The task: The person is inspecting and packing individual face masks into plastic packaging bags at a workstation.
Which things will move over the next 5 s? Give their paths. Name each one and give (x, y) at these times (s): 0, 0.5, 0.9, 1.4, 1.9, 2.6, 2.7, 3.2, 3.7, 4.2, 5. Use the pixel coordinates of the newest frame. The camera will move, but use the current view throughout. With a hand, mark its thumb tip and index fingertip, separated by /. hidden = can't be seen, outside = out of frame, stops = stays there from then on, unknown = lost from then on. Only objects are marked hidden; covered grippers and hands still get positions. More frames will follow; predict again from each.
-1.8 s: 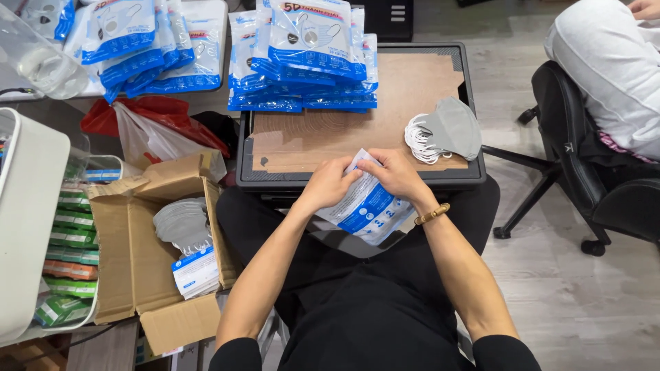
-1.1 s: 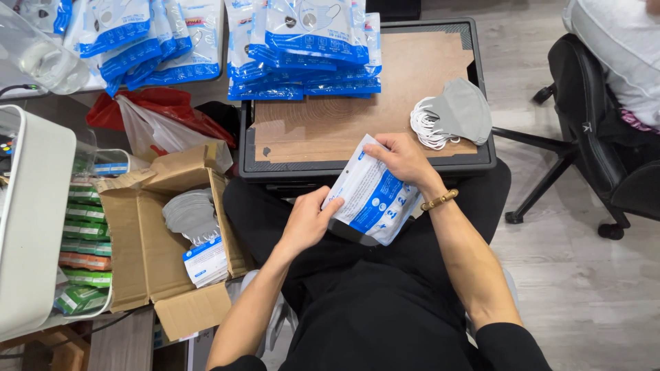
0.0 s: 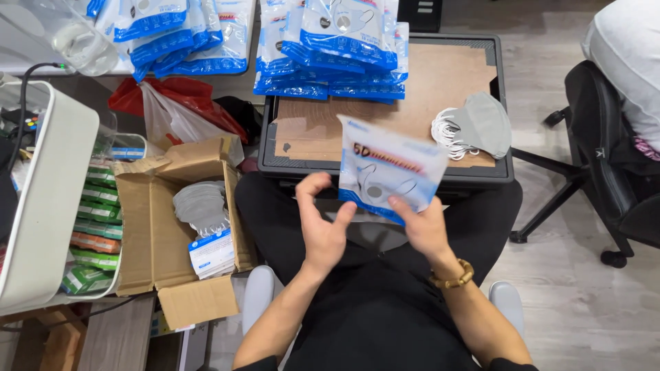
blue and white mask package: (390, 171) (290, 118) outside outside hidden hidden hidden hidden (142, 25) stops
stack of grey face masks: (202, 206) (202, 206) (202, 206) (202, 206) (202, 206) (210, 204) (208, 203) (202, 198) (322, 177) (418, 154) (489, 116)
left hand: (354, 201)/(327, 180) (294, 153)/(292, 151) (126, 21)/(121, 25) (143, 11)/(146, 20) (181, 123)/(178, 136) (205, 212)/(190, 187) (207, 212)/(190, 188) (201, 216)/(187, 204) (315, 182)/(298, 168) (420, 218)/(422, 182) (292, 216)/(292, 204)
right hand: (387, 199)/(392, 185) (377, 153)/(374, 141) (371, 153)/(373, 140) (372, 155)/(373, 140) (372, 155)/(376, 142) (375, 156)/(378, 142) (374, 156)/(378, 142) (375, 156)/(378, 143) (417, 163)/(415, 156) (419, 180)/(433, 159) (498, 121)/(535, 93)

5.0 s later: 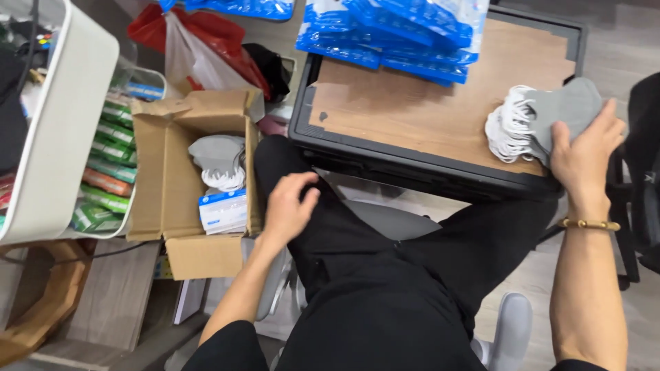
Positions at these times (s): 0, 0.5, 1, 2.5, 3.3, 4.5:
stack of grey face masks: (552, 118) (545, 116) (545, 119) (536, 120) stops
bunch of blue and white leaflets: (224, 212) (227, 209) (226, 212) (344, 108) (328, 108) (326, 108)
left hand: (314, 190)/(316, 177) (227, 212)/(211, 191) (208, 207)/(214, 205) (336, 122)/(341, 72) (388, 119)/(376, 80) (384, 117)/(373, 84)
right hand: (560, 127)/(614, 102) (561, 121)/(598, 98) (559, 124)/(598, 102) (550, 125)/(585, 101) (555, 123)/(588, 113) (461, 136)/(483, 122)

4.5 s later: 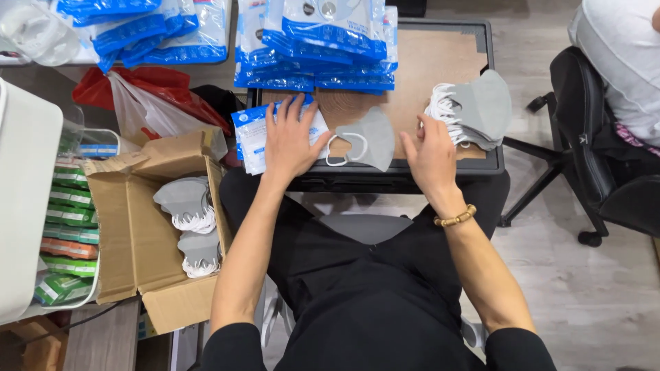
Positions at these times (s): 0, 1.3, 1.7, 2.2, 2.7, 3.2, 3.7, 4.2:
right hand: (406, 135)/(421, 118) (491, 98)/(508, 92) (491, 100)/(504, 99) (494, 98)/(507, 96) (493, 98)/(507, 92) (497, 101)/(508, 93) (507, 99)/(512, 86) (516, 100)/(510, 73)

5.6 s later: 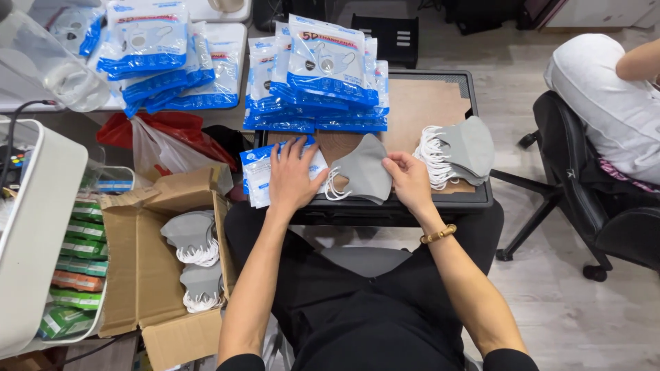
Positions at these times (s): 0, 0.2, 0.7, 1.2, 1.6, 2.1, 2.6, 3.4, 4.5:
left hand: (329, 170)/(317, 146) (328, 170)/(317, 146) (329, 170)/(315, 146) (330, 169)/(315, 146) (326, 164)/(316, 146) (334, 161)/(328, 146) (371, 194)/(365, 169) stops
right hand: (384, 160)/(385, 156) (383, 164)/(386, 157) (380, 167)/(380, 163) (380, 172)/(380, 166) (374, 172)/(380, 168) (372, 172)/(377, 163) (415, 167)/(417, 163) (474, 144)/(491, 137) (472, 145)/(493, 133)

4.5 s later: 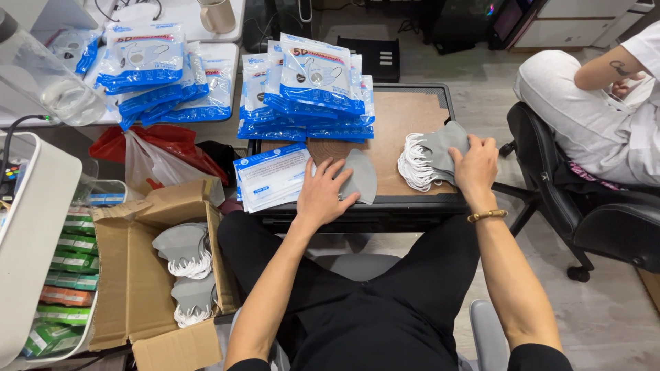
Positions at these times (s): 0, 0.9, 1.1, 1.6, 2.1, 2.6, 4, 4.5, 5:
single grey face mask: (447, 144) (446, 131) (408, 145) (355, 178) (355, 176) (350, 176) (356, 173) (356, 173) hidden
single grey face mask: hidden hidden hidden hidden hidden hidden (444, 146) (443, 140) (365, 172)
left hand: (359, 194)/(351, 171) (359, 195)/(351, 172) (351, 187)/(348, 167) (344, 183)/(345, 164) (338, 176)/(340, 170) (322, 174)/(325, 171) (347, 186)/(343, 181) (348, 187)/(344, 182) (346, 195)/(346, 187)
right hand: (452, 151)/(470, 139) (467, 126)/(465, 125) (432, 141)/(432, 144) (370, 172)/(376, 166) (371, 174)/(372, 167) (366, 179)/(366, 171) (452, 147)/(469, 138) (463, 135)/(464, 136) (380, 160)/(381, 164)

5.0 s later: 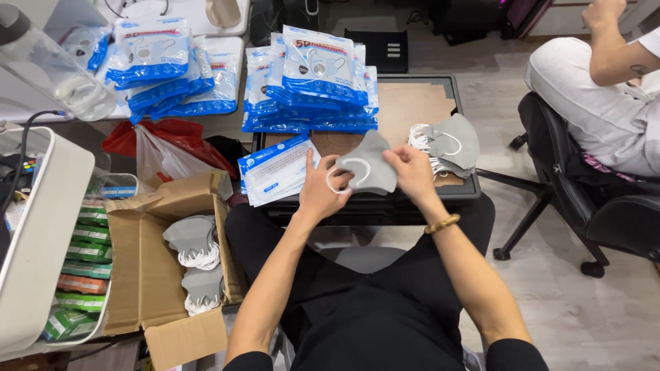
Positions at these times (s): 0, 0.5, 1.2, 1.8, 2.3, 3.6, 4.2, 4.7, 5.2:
single grey face mask: (455, 140) (455, 140) (455, 140) (455, 140) (449, 139) (443, 126) (364, 165) (360, 165) (358, 164)
left hand: (351, 187)/(351, 179) (353, 189)/(352, 177) (332, 175)/(339, 165) (361, 182)/(354, 178) (358, 183)/(354, 177) (358, 185)/(355, 175) (351, 186)/(350, 177) (352, 185)/(352, 176) (325, 173)/(329, 176)
right hand: (385, 152)/(386, 155) (379, 164)/(382, 154) (380, 169)/(376, 162) (390, 158)/(388, 151) (461, 138)/(474, 132) (458, 116)/(460, 111) (376, 153)/(378, 150) (374, 157)/(377, 153) (373, 161)/(372, 160)

